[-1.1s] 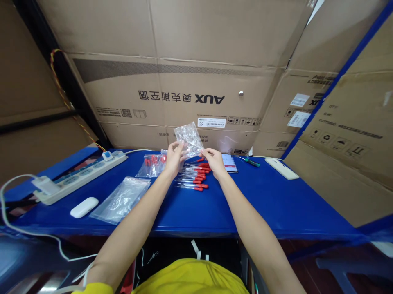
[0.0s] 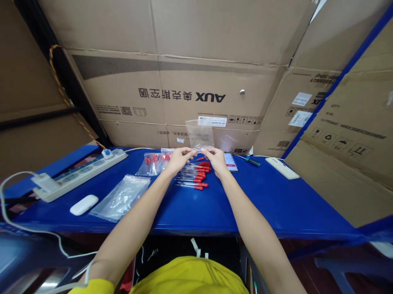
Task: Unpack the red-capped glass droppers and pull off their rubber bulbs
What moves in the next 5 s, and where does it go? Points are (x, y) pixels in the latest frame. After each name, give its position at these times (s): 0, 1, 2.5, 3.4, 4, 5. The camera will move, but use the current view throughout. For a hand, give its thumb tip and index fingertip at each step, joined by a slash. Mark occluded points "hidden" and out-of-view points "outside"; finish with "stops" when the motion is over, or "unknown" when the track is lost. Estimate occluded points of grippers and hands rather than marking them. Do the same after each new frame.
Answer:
clear zip bag: (200, 136) (200, 146) (195, 152) (186, 158) (173, 204) (129, 197)
left hand: (198, 152)/(197, 154) (199, 151)/(197, 153) (199, 151)/(196, 152) (184, 159)/(178, 163) (175, 191)/(173, 182) (149, 151)/(143, 152)
right hand: (201, 149)/(201, 150) (200, 150)/(199, 150) (200, 151)/(200, 153) (200, 150)/(200, 156) (173, 178)/(177, 182) (179, 165)/(175, 158)

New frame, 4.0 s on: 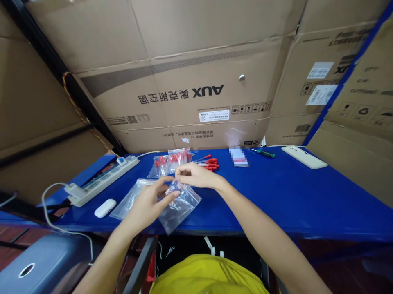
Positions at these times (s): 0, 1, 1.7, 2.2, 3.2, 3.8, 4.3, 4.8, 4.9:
clear zip bag: (179, 204) (139, 200) stops
clear zip bag: (179, 158) (179, 158) (178, 153) (203, 139) (196, 150) (200, 152) (203, 152) (198, 152) (198, 153)
bunch of red-capped droppers: (179, 158) (179, 158) (176, 148) (202, 141) (197, 153) (201, 154) (204, 154) (199, 153) (199, 152)
left hand: (178, 192)/(177, 182) (153, 154)/(150, 155) (175, 141)/(174, 137) (202, 147)/(204, 133) (195, 145)/(197, 152) (198, 148)/(198, 154) (200, 148)/(199, 154) (194, 146)/(195, 152) (193, 146)/(194, 152)
right hand: (175, 179)/(180, 183) (183, 164)/(179, 158) (194, 148)/(191, 147) (204, 140)/(199, 143) (197, 148)/(197, 149) (202, 148)/(201, 153) (209, 145)/(207, 147) (203, 153)/(198, 148) (208, 153)/(199, 150)

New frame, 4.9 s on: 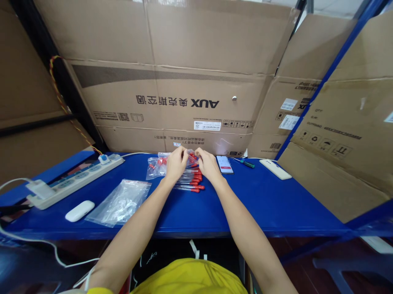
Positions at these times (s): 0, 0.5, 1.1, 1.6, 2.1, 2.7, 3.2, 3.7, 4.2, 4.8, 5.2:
clear zip bag: (191, 158) (191, 152) (186, 143) (186, 145) (185, 147) (186, 148) (186, 147) (190, 146) (180, 143) (183, 150) (176, 151)
left hand: (187, 151)/(187, 157) (186, 149)/(188, 157) (186, 147)/(185, 146) (184, 145)/(185, 149) (187, 148)/(187, 149) (187, 149)/(188, 151) (186, 148)/(186, 150) (195, 154)/(193, 157) (183, 149)/(181, 153) (190, 158)/(187, 158) (183, 157)/(181, 157)
right hand: (200, 159)/(192, 155) (201, 156)/(194, 145) (190, 160)/(189, 147) (189, 161)/(193, 155) (189, 158)/(190, 159) (190, 160)/(189, 160) (192, 157)/(191, 159) (194, 155)/(192, 157) (195, 157)/(196, 160) stops

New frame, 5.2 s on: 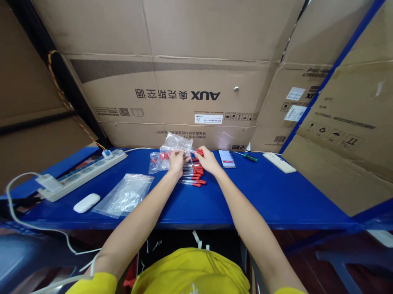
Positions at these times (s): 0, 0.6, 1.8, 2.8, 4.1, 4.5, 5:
clear zip bag: (177, 145) (171, 141) (178, 141) (177, 138) (186, 159) (191, 160) (192, 160)
bunch of red-capped droppers: (196, 151) (198, 157) (197, 159) (197, 157) (199, 162) stops
left hand: (184, 151)/(182, 151) (177, 149)/(174, 149) (180, 151)/(178, 148) (181, 148)/(178, 145) (187, 145)/(184, 133) (194, 149)/(194, 150) (196, 151)/(197, 150)
right hand: (195, 154)/(197, 154) (199, 161)/(199, 161) (196, 159)/(196, 159) (195, 160)/(198, 160) (197, 147)/(198, 151) (196, 148)/(198, 150) (197, 145)/(196, 148)

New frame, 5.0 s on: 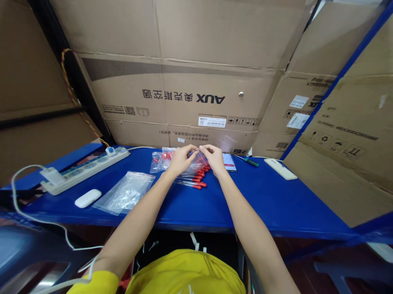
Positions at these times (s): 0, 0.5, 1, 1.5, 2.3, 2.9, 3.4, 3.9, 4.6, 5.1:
left hand: (198, 152)/(199, 152) (199, 154)/(200, 150) (197, 150)/(199, 150) (197, 150)/(197, 152) (196, 149)/(196, 153) (198, 149)/(196, 153) (196, 147)/(194, 151) (194, 146)/(192, 150) (192, 142)/(190, 147) (196, 147)/(196, 149)

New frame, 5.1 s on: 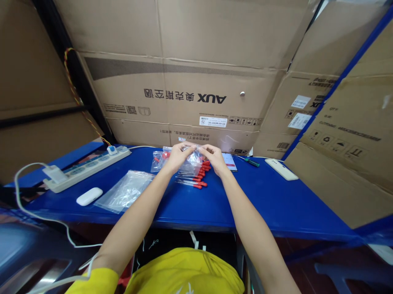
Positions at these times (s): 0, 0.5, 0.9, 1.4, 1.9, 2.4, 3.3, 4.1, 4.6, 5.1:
clear zip bag: (191, 161) (192, 158) (191, 159) (194, 162) (190, 160) (150, 172) (146, 187) (140, 190) (133, 190) (142, 191)
left hand: (197, 146)/(197, 148) (194, 143)/(194, 148) (195, 144)/(193, 149) (196, 146)/(196, 153) (195, 146)/(195, 147) (164, 160)/(164, 162) (138, 175)/(131, 172) (135, 178)/(133, 169) (165, 185)/(161, 172) (151, 175)/(154, 169)
right hand: (199, 149)/(200, 152) (200, 148)/(204, 153) (199, 149)/(203, 155) (197, 150)/(203, 155) (196, 147)/(200, 154) (203, 147)/(197, 151) (178, 170)/(177, 168) (172, 181)/(167, 185) (178, 173)/(172, 178) (181, 170)/(173, 174)

